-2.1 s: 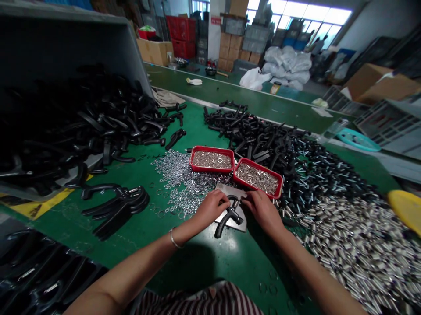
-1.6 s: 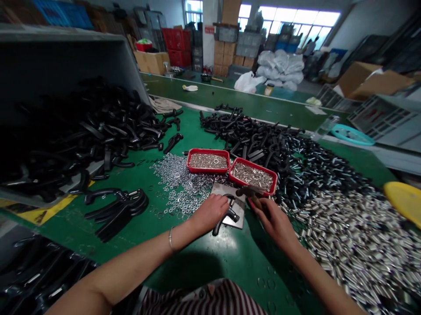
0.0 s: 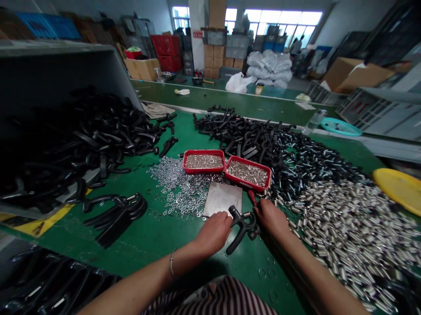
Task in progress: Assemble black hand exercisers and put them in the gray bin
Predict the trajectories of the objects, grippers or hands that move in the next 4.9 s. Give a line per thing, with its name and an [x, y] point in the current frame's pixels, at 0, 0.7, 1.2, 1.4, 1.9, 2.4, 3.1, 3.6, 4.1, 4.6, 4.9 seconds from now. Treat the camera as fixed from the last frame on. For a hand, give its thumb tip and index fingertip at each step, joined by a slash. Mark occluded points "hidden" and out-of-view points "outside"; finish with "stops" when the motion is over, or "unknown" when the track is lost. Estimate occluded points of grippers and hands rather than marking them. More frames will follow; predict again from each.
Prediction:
black hand exerciser: [239, 227] [222, 205] stops
red-handled screwdriver: [253, 199] [254, 184] [234, 183] [234, 182] [226, 174] [238, 184] [231, 180] [250, 197] hidden hidden hidden
left hand: [232, 228]/[230, 227] [218, 205]/[217, 193] [218, 205]/[216, 194] [219, 205]/[216, 194] [218, 205]/[216, 195] [219, 205]/[218, 195] [218, 204]/[216, 195] [220, 204]/[220, 195] [192, 159]/[193, 160] [195, 159]/[195, 159] [217, 187]/[216, 189]
right hand: [256, 208]/[258, 209] [250, 183]/[250, 184] [232, 184]/[232, 186] [231, 185]/[232, 187] [228, 173]/[224, 178] [235, 186]/[235, 186] [231, 183]/[230, 183] [253, 205]/[255, 203] [211, 161]/[212, 164] [210, 160]/[211, 161] [212, 157]/[211, 157]

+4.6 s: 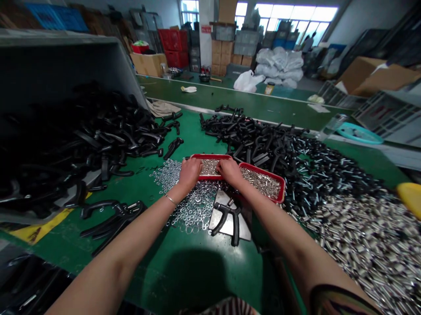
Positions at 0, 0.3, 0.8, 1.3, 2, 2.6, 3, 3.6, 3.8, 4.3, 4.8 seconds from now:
claw hammer with wooden handle: [282, 276] [282, 276] [282, 276] [282, 276] [282, 276] [291, 271] [272, 232] [272, 241] [274, 248] stops
left hand: [202, 165]/[201, 165] [226, 201]/[225, 202] [231, 212]/[232, 209] [232, 213]/[229, 212] [216, 186]/[219, 186] [201, 166]/[201, 165] [200, 165]/[202, 163] [201, 162]/[202, 162] [217, 175]/[217, 174] [231, 195]/[233, 195] [232, 195]/[233, 196]
right hand: [218, 167]/[218, 168] [220, 164]/[218, 164] [241, 198]/[240, 198] [237, 209]/[238, 212] [232, 213]/[230, 212] [283, 268]/[289, 270] [254, 222]/[251, 222] [260, 225]/[258, 236] [264, 232]/[260, 238] [264, 227]/[260, 231] [264, 228]/[261, 233]

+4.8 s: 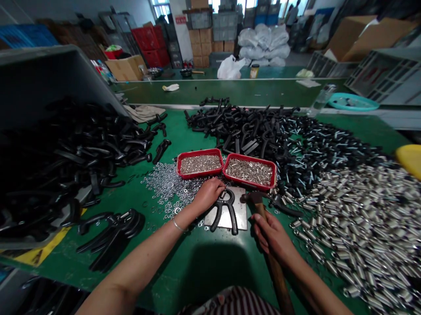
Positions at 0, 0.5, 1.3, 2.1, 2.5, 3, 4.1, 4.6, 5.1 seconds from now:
black hand exerciser: [226, 208] [226, 208] [226, 212] [213, 219] [101, 234] [103, 229] stops
claw hammer with wooden handle: [268, 235] [269, 233] [250, 199] [263, 222] [272, 243] [269, 261] [268, 257] stops
silver coil spring: hidden hidden hidden hidden hidden hidden hidden [274, 191] [241, 203]
left hand: [224, 187]/[225, 189] [225, 189]/[224, 192] [219, 206]/[221, 204] [201, 222]/[198, 219] [82, 241]/[87, 232] [162, 229]/[167, 228] [239, 201]/[239, 199] stops
right hand: [256, 215]/[255, 220] [255, 211]/[252, 213] [234, 195]/[238, 200] [254, 223]/[253, 212] [265, 249]/[259, 236] [262, 268]/[254, 258] [284, 201]/[290, 203] [272, 188]/[275, 193] [244, 198]/[247, 199]

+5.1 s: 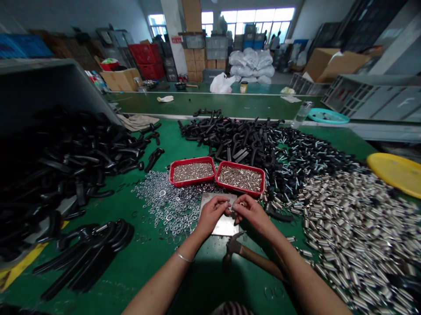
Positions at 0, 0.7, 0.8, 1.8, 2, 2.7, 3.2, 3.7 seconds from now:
black plastic exerciser handle: [278, 215] [278, 215] [278, 215] [278, 215] [271, 216] [244, 217] [222, 217] [219, 221]
silver coil spring: [233, 209] [234, 209] [232, 210] [238, 209] [239, 209] [239, 203] [242, 201] [235, 203]
left hand: [229, 204]/[229, 202] [230, 208]/[232, 207] [229, 209]/[232, 207] [252, 211]/[257, 211] [283, 213]/[288, 217] unknown

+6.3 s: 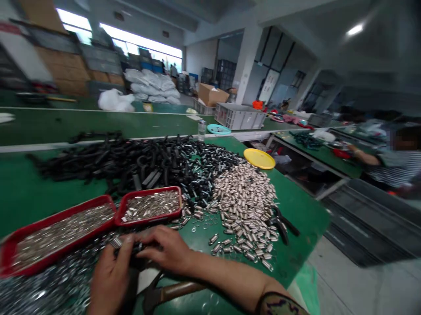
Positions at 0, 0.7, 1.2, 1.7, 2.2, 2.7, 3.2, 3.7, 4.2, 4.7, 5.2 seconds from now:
claw hammer with wooden handle: [182, 290] [182, 290] [182, 290] [182, 290] [182, 290] [182, 290] [182, 290] [182, 290] [182, 290] [194, 287] outside
black plastic exerciser handle: [130, 251] [132, 270] [130, 274] [118, 282] [115, 280] [113, 281] [109, 276] [104, 273] [132, 283] [112, 284] [112, 284]
silver coil spring: [118, 242] hidden hidden hidden [105, 247] [96, 255] [109, 256] [90, 243] [131, 242] [136, 252] [136, 252]
right hand: [133, 258]/[138, 247] [199, 197]/[201, 194] [192, 200]/[189, 195] [117, 269]/[111, 261] [108, 263]/[119, 278] [95, 288]/[115, 278] [107, 264]/[116, 292] [95, 270]/[109, 254] [124, 277]/[136, 283] [196, 298]/[187, 284] outside

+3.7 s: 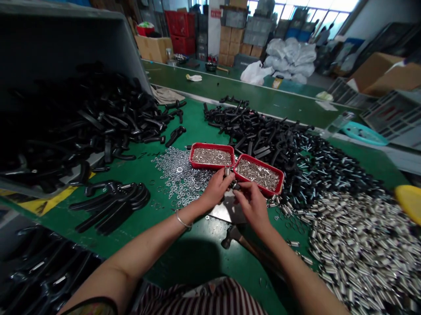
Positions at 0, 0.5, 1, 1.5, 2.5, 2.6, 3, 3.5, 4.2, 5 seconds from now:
claw hammer with wooden handle: [255, 251] [255, 251] [265, 260] [240, 257] [243, 276] [250, 276] [276, 231] [271, 217] hidden hidden
black plastic exerciser handle: [230, 196] [232, 214] [222, 204] [222, 204] [222, 204] [225, 204] [228, 205] [229, 203] [236, 206] [238, 208]
silver coil spring: [227, 173] [237, 189] [236, 197] stops
left hand: [234, 175]/[234, 178] [240, 194]/[237, 196] [248, 169]/[251, 171] [248, 168]/[249, 169] [230, 188]/[232, 189] [231, 191]/[230, 193] [233, 194]/[229, 195] [234, 216]/[231, 185] [232, 207]/[236, 183] [181, 130]/[177, 124]
right hand: [235, 192]/[238, 188] [236, 208]/[236, 216] [264, 269]/[261, 252] [239, 263]/[240, 263] [243, 282]/[242, 288] [249, 282]/[247, 288] [269, 231]/[266, 233] [263, 218]/[258, 212] [244, 196]/[236, 195] [247, 185]/[241, 190]

